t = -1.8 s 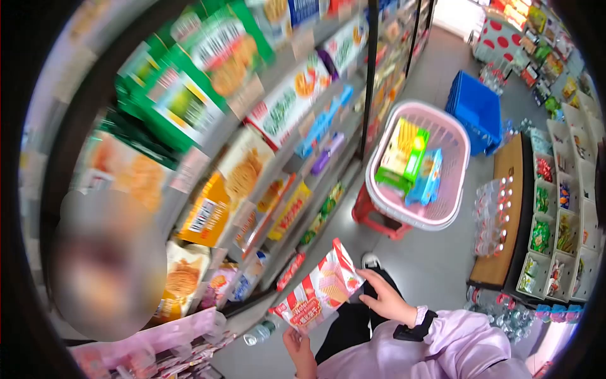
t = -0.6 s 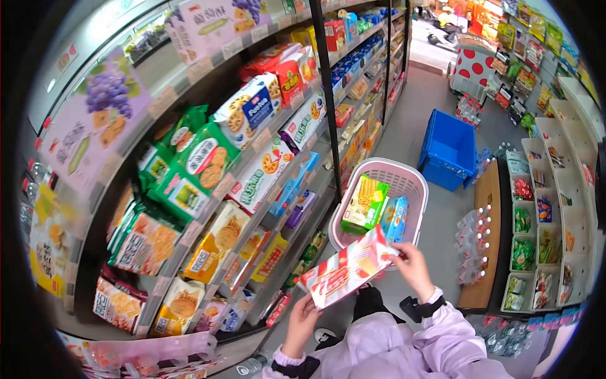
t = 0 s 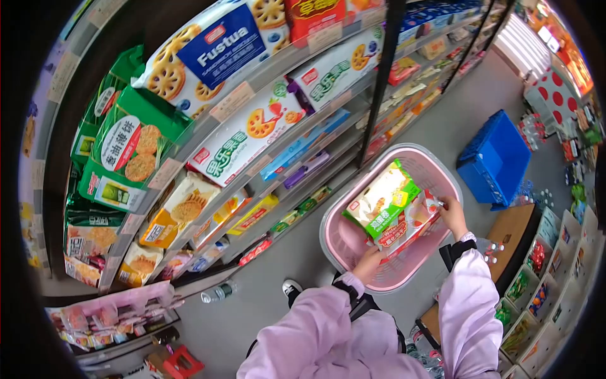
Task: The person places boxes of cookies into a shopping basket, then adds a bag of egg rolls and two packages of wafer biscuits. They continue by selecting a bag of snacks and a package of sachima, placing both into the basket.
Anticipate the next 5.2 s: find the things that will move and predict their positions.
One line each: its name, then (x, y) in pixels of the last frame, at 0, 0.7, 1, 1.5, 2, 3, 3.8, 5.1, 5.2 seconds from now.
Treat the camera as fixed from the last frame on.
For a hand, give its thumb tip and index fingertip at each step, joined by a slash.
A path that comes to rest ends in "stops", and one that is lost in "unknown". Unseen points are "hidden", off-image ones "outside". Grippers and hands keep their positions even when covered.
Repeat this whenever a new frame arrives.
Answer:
red and white wafer pack: (255, 251) (255, 251) (255, 251) (255, 251) (255, 251) (255, 251) (260, 264) (417, 236) (417, 233)
left hand: (388, 251)/(390, 250) (349, 270)/(355, 263) (269, 293)/(276, 285) (223, 324)/(227, 317) (228, 309)/(233, 306) (242, 268)/(239, 268) (243, 275)/(243, 274) (381, 254)/(390, 251) (386, 245)/(392, 245)
right hand: (440, 208)/(441, 198) (393, 269)/(391, 253) (326, 312)/(321, 299) (266, 336)/(263, 326) (265, 309)/(266, 303) (274, 253)/(279, 246) (275, 260)/(273, 256) (441, 209)/(450, 201) (438, 204)/(444, 199)

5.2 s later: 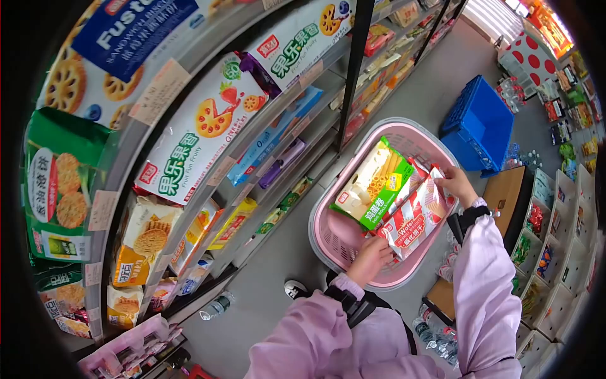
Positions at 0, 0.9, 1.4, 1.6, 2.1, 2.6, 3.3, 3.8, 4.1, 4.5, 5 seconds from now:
red and white wafer pack: (417, 216) (404, 223) stops
left hand: (387, 238)/(394, 236) (269, 305)/(277, 296) (212, 330)/(217, 323) (211, 322)/(216, 317) (238, 307)/(242, 305) (240, 275)/(243, 274) (225, 252)/(232, 253) (226, 251)/(233, 250) (226, 253)/(230, 250) (236, 249)/(232, 246) (235, 249)/(238, 247)
right hand: (435, 182)/(440, 174) (338, 303)/(332, 281) (259, 327)/(255, 311) (260, 310)/(259, 298) (296, 291)/(297, 286) (280, 273)/(281, 270) (252, 248)/(253, 236) (253, 250)/(252, 244) (252, 249)/(250, 243) (249, 248)/(248, 242) (252, 255)/(255, 247)

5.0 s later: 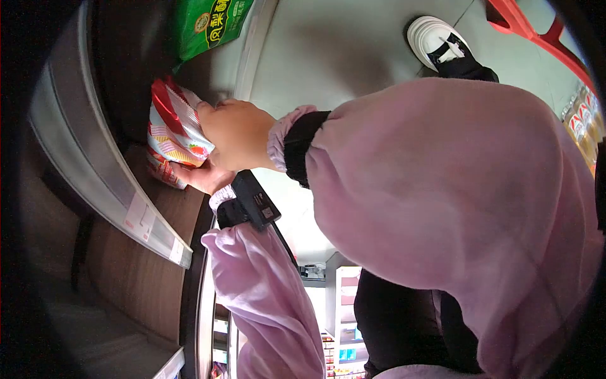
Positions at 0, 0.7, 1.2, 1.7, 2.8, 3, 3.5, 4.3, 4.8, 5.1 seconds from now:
pair of red and white wafer packs: (178, 131) (241, 158) outside hidden hidden hidden hidden hidden hidden hidden
left hand: (169, 161)/(182, 135) (224, 182)/(225, 147) (406, 377)/(439, 331) unknown
right hand: (220, 150)/(215, 117) (258, 180)/(260, 120) outside/(515, 356) unknown

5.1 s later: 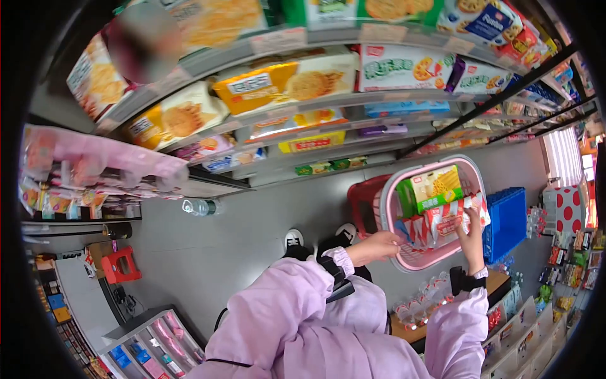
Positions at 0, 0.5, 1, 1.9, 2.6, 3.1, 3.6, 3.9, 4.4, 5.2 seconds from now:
green pineapple cake pack: (313, 169) (313, 169) (313, 169) (313, 169) (310, 168) (293, 218) (311, 250) (311, 249) (402, 211) (443, 186)
left hand: (399, 248)/(400, 241) (265, 232)/(272, 228) (262, 225)/(266, 223) (293, 185)/(292, 186) (297, 172)/(296, 168) (279, 216)/(278, 212) (284, 254)/(288, 244) (267, 254)/(270, 234) (359, 227)/(354, 186) (442, 188)/(427, 173)
right hand: (459, 225)/(467, 210) (333, 265)/(340, 244) (317, 233)/(324, 220) (324, 195)/(330, 191) (317, 176)/(325, 168) (311, 219)/(315, 218) (340, 252)/(345, 252) (348, 260)/(355, 261) (442, 204)/(447, 206) (468, 177)/(469, 173)

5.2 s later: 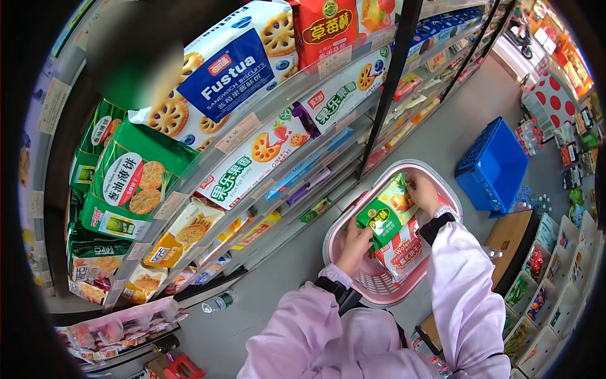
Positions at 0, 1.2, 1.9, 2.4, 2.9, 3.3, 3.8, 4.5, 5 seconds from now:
green pineapple cake pack: (315, 210) (315, 210) (315, 210) (315, 210) (315, 210) (308, 217) (296, 268) (326, 312) (370, 279)
left hand: (371, 230)/(356, 216) (273, 270)/(275, 264) (283, 248)/(285, 246) (294, 224)/(296, 225) (301, 213)/(302, 217) (297, 226)/(298, 231) (277, 276)/(278, 278) (275, 309)/(281, 297) (348, 257)/(341, 257)
right hand: (409, 186)/(409, 180) (294, 292)/(293, 281) (304, 247)/(308, 237) (310, 239)/(313, 231) (316, 252)/(317, 242) (312, 254)/(315, 245) (306, 277)/(313, 262) (355, 341)/(363, 318) (383, 314)/(396, 296)

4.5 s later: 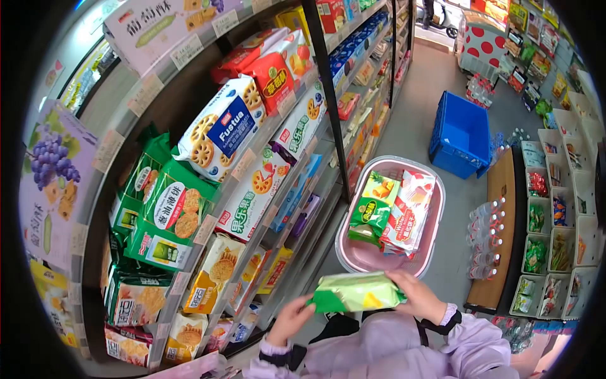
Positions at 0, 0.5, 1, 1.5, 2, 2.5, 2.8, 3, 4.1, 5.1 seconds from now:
green pineapple cake pack: (358, 293) (386, 258) (377, 260) (373, 257) (369, 260) (378, 261) (378, 261) (378, 261) (378, 261) hidden
left hand: (314, 308)/(315, 298) (358, 250)/(354, 254) (369, 263)/(369, 258) (367, 262)/(368, 253) (356, 286)/(356, 276) (357, 321)/(360, 311) (382, 323)/(384, 312) (419, 310)/(418, 300) (471, 181)/(468, 178) (451, 115)/(448, 116)
right hand: (394, 304)/(388, 276) (409, 277)/(412, 257) (384, 264)/(386, 255) (382, 261)/(383, 253) (380, 267)/(378, 257) (398, 331)/(392, 316) (426, 336)/(420, 322) (472, 316)/(466, 304) (520, 193)/(515, 184) (473, 101)/(467, 101)

